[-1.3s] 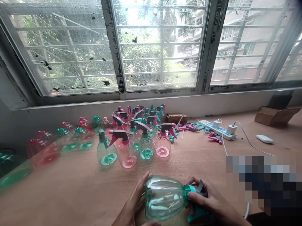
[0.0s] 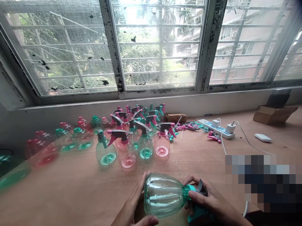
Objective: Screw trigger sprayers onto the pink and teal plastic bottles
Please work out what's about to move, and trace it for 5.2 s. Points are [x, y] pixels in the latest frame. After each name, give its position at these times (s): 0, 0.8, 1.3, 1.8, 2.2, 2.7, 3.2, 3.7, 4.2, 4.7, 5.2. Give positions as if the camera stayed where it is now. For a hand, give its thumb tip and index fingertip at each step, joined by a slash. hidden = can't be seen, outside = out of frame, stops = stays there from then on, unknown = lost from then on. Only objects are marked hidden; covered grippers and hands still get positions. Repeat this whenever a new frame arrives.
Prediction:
teal plastic bottle: [164, 195] [164, 193] [164, 192] [163, 192] [164, 188] [165, 187] [166, 187] [166, 187] [164, 193] [164, 189] [164, 190]
left hand: [153, 217]/[147, 173] [153, 217]/[146, 173] [153, 214]/[146, 173] [153, 215]/[145, 172] [153, 207]/[147, 171] [152, 204]/[148, 172] [150, 203]/[148, 173] [150, 202]/[148, 173] [152, 209]/[150, 174] stops

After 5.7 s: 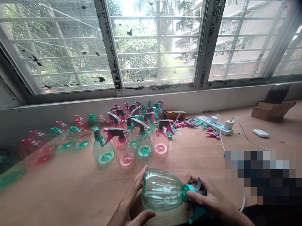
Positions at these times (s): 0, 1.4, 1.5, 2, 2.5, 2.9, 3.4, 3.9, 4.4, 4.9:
left hand: [151, 208]/[147, 170] [150, 213]/[146, 173] [149, 213]/[146, 173] [152, 214]/[148, 172] [152, 215]/[147, 172] [149, 214]/[147, 172] [150, 212]/[146, 172] [151, 211]/[146, 172] [151, 215]/[145, 172] [150, 215]/[146, 172]
right hand: [186, 193]/[189, 193] [188, 188]/[187, 186] stops

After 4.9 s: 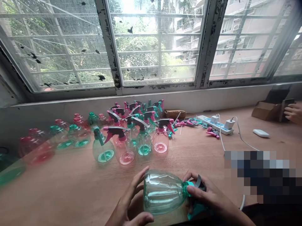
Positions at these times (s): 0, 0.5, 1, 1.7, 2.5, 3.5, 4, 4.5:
teal plastic bottle: [164, 192] [163, 190] [163, 188] [157, 187] [131, 160] [120, 184] [127, 168] [125, 162]
teal and grey trigger sprayer: [196, 194] [195, 194] [195, 194] [200, 190] [176, 164] [167, 161] [176, 176] [184, 165]
left hand: [150, 214]/[146, 171] [152, 212]/[148, 170] [150, 205]/[147, 169] [125, 183]/[139, 162] [97, 137]/[124, 125] [101, 162]/[112, 145] [108, 139]/[128, 137] [57, 154]/[109, 124]
right hand: [187, 186]/[186, 187] [186, 186]/[185, 185] [187, 189]/[185, 184] [184, 200]/[185, 188] [161, 174]/[163, 157] [173, 132]/[156, 151] [180, 217]/[164, 165] [198, 173]/[170, 154]

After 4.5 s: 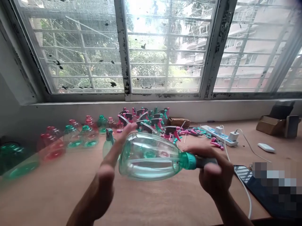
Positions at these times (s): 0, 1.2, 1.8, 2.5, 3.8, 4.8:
teal plastic bottle: [150, 156] [158, 164] [156, 164] [152, 160] [146, 165] hidden
teal and grey trigger sprayer: [197, 163] [195, 156] [189, 158] [197, 157] [189, 174] hidden
left hand: [107, 144]/[133, 126] [159, 198]/[146, 136] [150, 188]/[149, 146] [127, 166]/[135, 136] [118, 184]/[129, 146] unknown
right hand: [210, 167]/[184, 155] [204, 139]/[185, 153] [189, 137]/[181, 154] [176, 171]/[181, 156] [187, 152]/[171, 155] [187, 160]/[180, 149]

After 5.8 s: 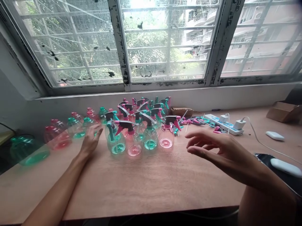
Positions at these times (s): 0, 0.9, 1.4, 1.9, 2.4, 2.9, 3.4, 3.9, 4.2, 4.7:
teal plastic bottle: [90, 124] [90, 128] [96, 129] [132, 152] [167, 175] [167, 175] [173, 188] [172, 186] [174, 185] [169, 179]
teal and grey trigger sprayer: hidden hidden hidden [200, 128] [186, 157] stops
left hand: [103, 130]/[101, 125] [94, 129]/[89, 125] [95, 127]/[91, 123] unknown
right hand: [188, 150]/[185, 141] [194, 137]/[191, 135] [184, 128]/[182, 124] [201, 131]/[201, 131] [187, 167]/[182, 163] [175, 189]/[177, 198] [180, 184]/[169, 200] [180, 184]/[173, 218] [189, 185]/[193, 225] [200, 184]/[197, 200]

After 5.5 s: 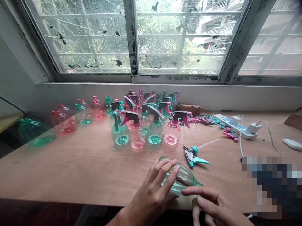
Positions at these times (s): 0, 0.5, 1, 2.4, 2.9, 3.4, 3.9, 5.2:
teal plastic bottle: [178, 178] [179, 178] [179, 175] [181, 180] [182, 186] [181, 186] [181, 187] [163, 164]
left hand: [174, 189]/[179, 170] [173, 188]/[183, 174] [173, 188]/[181, 169] [184, 200]/[181, 166] [188, 218]/[178, 166] [184, 218]/[179, 167] [183, 217]/[180, 168] [162, 173]/[154, 151]
right hand: [193, 197]/[180, 194] [192, 202]/[191, 214] [191, 200]/[186, 207] [197, 197]/[196, 206] [200, 179]/[202, 192] [204, 193]/[200, 200] [203, 195]/[196, 196] [185, 166]/[185, 153]

